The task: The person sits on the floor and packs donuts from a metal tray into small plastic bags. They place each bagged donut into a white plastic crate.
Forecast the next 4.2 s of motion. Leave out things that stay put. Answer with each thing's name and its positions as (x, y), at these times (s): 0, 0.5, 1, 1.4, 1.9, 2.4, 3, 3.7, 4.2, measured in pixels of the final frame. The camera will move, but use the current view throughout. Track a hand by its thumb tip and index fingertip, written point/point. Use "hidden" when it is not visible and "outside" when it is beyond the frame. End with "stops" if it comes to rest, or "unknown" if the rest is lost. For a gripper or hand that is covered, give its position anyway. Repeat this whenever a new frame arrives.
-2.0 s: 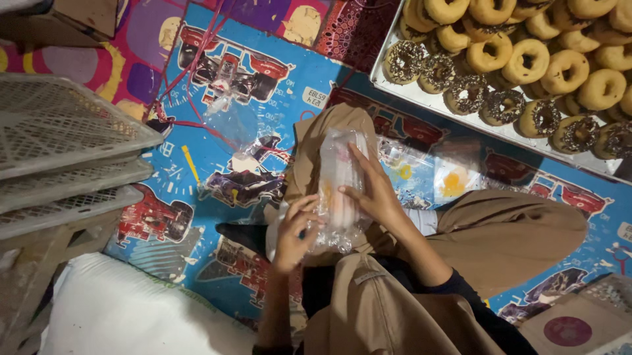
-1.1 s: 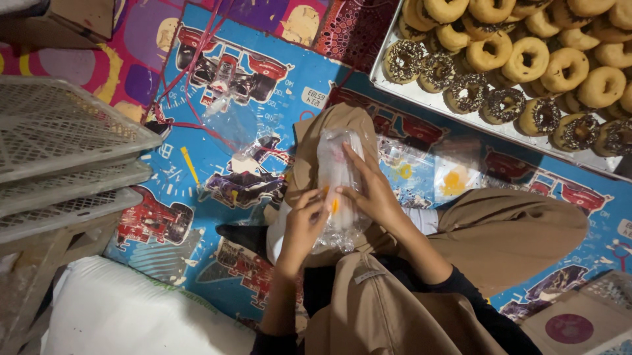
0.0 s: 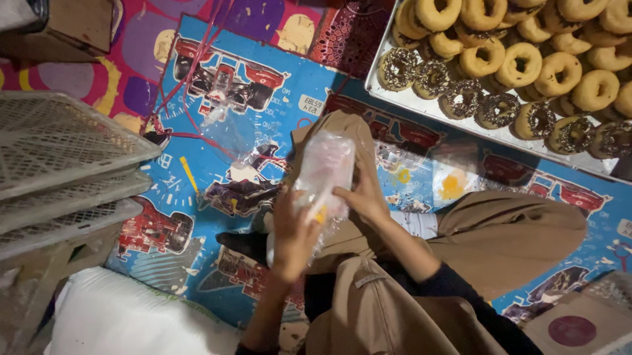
large clear plastic pack of bags: (322, 187) (260, 175) (256, 167) (268, 173) stops
stack of small bags with yellow logo: hidden hidden (313, 189) (417, 233) (428, 255) (384, 218) (430, 216) (460, 221) (462, 191)
thin bunch of small clear bags: (453, 177) (453, 177) (453, 177) (453, 177) (453, 177) (455, 192) (472, 189) hidden hidden
left hand: (320, 219)/(313, 203) (258, 190)/(250, 189) (286, 203)/(292, 197) (392, 197)/(393, 202) (390, 216)/(396, 220) (339, 195)/(345, 184) (384, 200)/(392, 185) (432, 173)/(435, 180) (447, 164)/(438, 157)
right hand: (334, 193)/(353, 155) (273, 171)/(270, 138) (326, 199)/(322, 182) (418, 238)/(429, 225) (404, 240)/(408, 226) (426, 204)/(435, 203) (460, 191)/(469, 181) (445, 203)/(447, 189) (463, 198)/(476, 192)

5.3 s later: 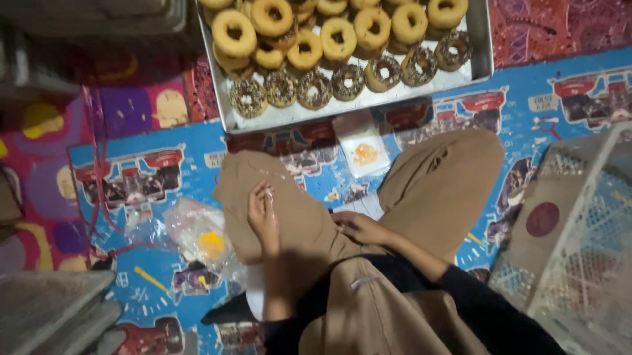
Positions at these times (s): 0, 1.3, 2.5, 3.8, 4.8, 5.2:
chocolate sprinkle donut: (272, 15) (272, 15) (272, 15) (272, 15) (333, 173) (352, 164)
small clear bag with yellow logo: hidden hidden (355, 159) (332, 173) (313, 173) (352, 167)
left hand: (269, 194)/(265, 185) (302, 214)/(299, 219) (347, 169)/(343, 162) (308, 169)/(312, 145) (281, 158)/(296, 137) (325, 169)/(304, 146)
right hand: (337, 236)/(329, 222) (265, 156)/(267, 164) (346, 146)/(346, 141) (345, 222)/(338, 186) (343, 193)/(376, 139) (360, 181)/(377, 147)

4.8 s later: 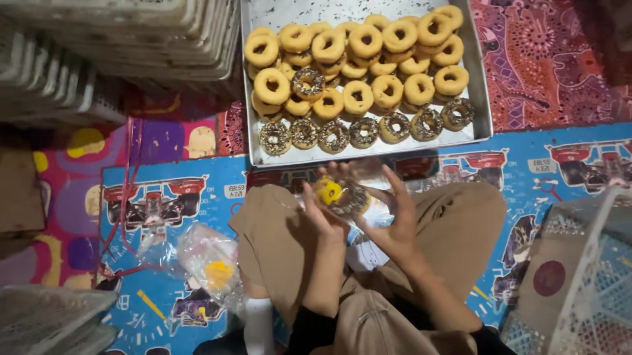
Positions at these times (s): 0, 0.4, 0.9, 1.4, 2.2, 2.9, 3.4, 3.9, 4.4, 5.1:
chocolate sprinkle donut: (347, 198) (366, 191) (378, 208) (343, 242) (287, 200) hidden hidden (323, 189) stops
chocolate sprinkle donut: (272, 86) (272, 86) (272, 86) (272, 86) (272, 86) (272, 86) (272, 86) (301, 122) (300, 178) (386, 214)
small clear bag with yellow logo: (332, 192) (363, 188) (376, 209) (343, 233) (290, 205) hidden hidden (323, 192) stops
small clear bag with yellow logo: hidden hidden hidden hidden hidden (359, 187) (286, 180) (249, 182) (286, 174) (392, 224)
left hand: (303, 182)/(317, 166) (340, 195)/(321, 176) (379, 228)/(372, 225) (322, 199)/(324, 199) (275, 211)/(270, 214) (340, 184)/(330, 187) (255, 189)/(252, 172) (229, 184)/(238, 172) (289, 177)/(293, 145) (378, 233)/(375, 225)
right hand: (355, 214)/(387, 169) (372, 202)/(388, 172) (384, 238)/(383, 224) (388, 210)/(384, 193) (309, 212)/(306, 215) (359, 202)/(362, 199) (306, 223)/(288, 197) (294, 140)/(303, 98) (321, 201)/(316, 181) (401, 236)/(398, 219)

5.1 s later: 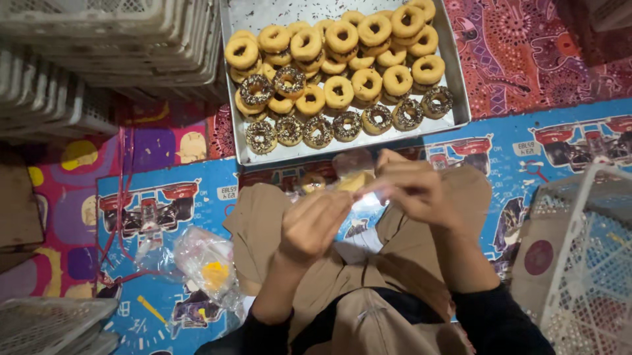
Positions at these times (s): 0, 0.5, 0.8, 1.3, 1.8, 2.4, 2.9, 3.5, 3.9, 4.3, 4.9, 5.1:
chocolate sprinkle donut: (353, 183) (309, 206) (298, 203) (308, 183) (313, 174) (311, 174) (309, 173) hidden hidden hidden hidden hidden
chocolate sprinkle donut: (289, 81) (289, 81) (289, 81) (289, 81) (289, 81) (289, 81) (289, 79) (295, 177) (275, 171) (357, 226) (360, 211) (327, 210)
small clear bag with yellow logo: (353, 186) (310, 200) (299, 199) (308, 184) (313, 175) (311, 175) (309, 176) hidden hidden hidden hidden hidden
small clear bag with yellow logo: hidden hidden hidden hidden (347, 182) (356, 175) (239, 178) (269, 166) (277, 173) (356, 217) (356, 211) (325, 204)
left hand: (351, 205)/(346, 196) (289, 182)/(294, 183) (280, 186)/(281, 187) (299, 188)/(291, 189) (337, 186)/(327, 174) (322, 198)/(306, 160) (208, 174)/(221, 164) (264, 171)/(274, 139) (287, 184)/(292, 148) (333, 187)/(346, 191) (352, 224)/(354, 216) (307, 192)/(313, 192)
right hand: (371, 205)/(367, 189) (425, 172)/(428, 155) (311, 185)/(310, 185) (348, 186)/(350, 178) (348, 161)/(347, 153) (341, 218)/(353, 182) (281, 93)/(303, 71) (303, 209)/(303, 168) (325, 196)/(318, 178) (359, 206)/(354, 196) (397, 189)/(389, 183) (439, 165)/(447, 152)

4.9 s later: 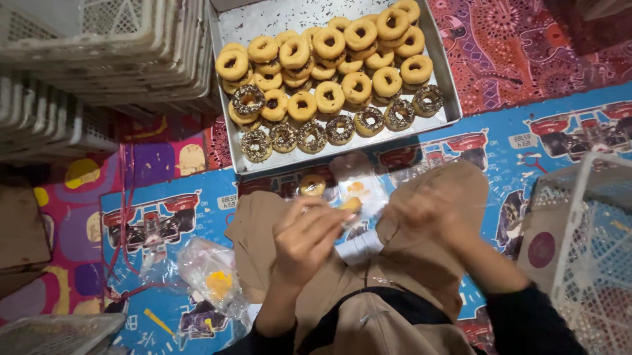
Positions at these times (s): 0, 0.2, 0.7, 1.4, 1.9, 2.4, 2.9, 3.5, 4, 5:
chocolate sprinkle donut: (349, 207) (318, 208) (299, 232) (318, 189) outside (522, 168) (493, 163) (508, 179) stops
chocolate sprinkle donut: (248, 100) (248, 100) (248, 100) (248, 100) (248, 100) (248, 100) (248, 100) (248, 100) (248, 100) (274, 132)
small clear bag with yellow logo: (349, 209) (318, 204) (299, 234) (318, 191) outside (522, 168) (493, 163) (508, 179) stops
small clear bag with yellow logo: hidden hidden hidden hidden hidden hidden hidden hidden (354, 184) (229, 186)
white plastic crate: (588, 251) (588, 251) (588, 251) (588, 251) (588, 251) (604, 239) (565, 237) stops
left hand: (341, 221)/(343, 212) (297, 191)/(303, 192) (286, 235)/(283, 237) (313, 177)/(313, 185) (351, 186)/(363, 186) (333, 190)/(347, 192) (328, 190)/(342, 191) (298, 215)/(297, 211) (354, 187)/(347, 177) (208, 195)/(219, 181)
right hand: (387, 186)/(379, 180) (432, 161)/(440, 147) (314, 233)/(315, 240) (317, 191)/(324, 183) (628, 193)/outside (507, 166)/(535, 162) (507, 163)/(521, 162) (351, 181)/(349, 166) (367, 201)/(362, 196) (277, 143)/(277, 111)

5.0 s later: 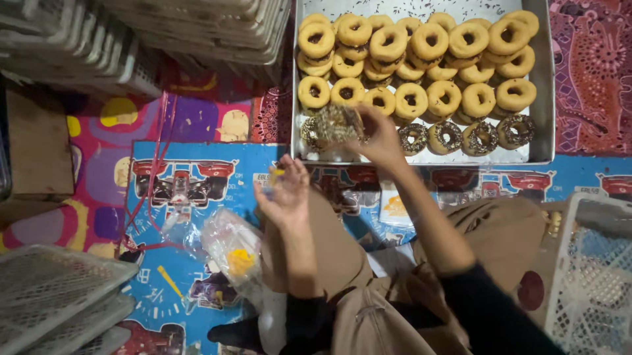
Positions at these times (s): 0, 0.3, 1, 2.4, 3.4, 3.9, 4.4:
chocolate sprinkle donut: (336, 125) (363, 208) (424, 271) (362, 252) (333, 227) (372, 195) (370, 197)
small clear bag with yellow logo: (278, 176) (349, 200) (458, 296) (374, 248) (334, 231) (373, 196) (370, 199)
small clear bag with yellow logo: hidden hidden hidden hidden hidden (396, 201) (462, 211)
left hand: (254, 180)/(269, 168) (307, 188)/(326, 176) (414, 226)/(408, 219) (357, 226)/(361, 217) (315, 230)/(312, 231) (366, 195)/(354, 190) (463, 260)/(459, 250)
right hand: (344, 143)/(353, 107) (366, 227)/(384, 197) (441, 234)/(440, 219) (378, 211)/(376, 205) (347, 231)/(345, 235) (387, 180)/(393, 176) (439, 240)/(436, 219)

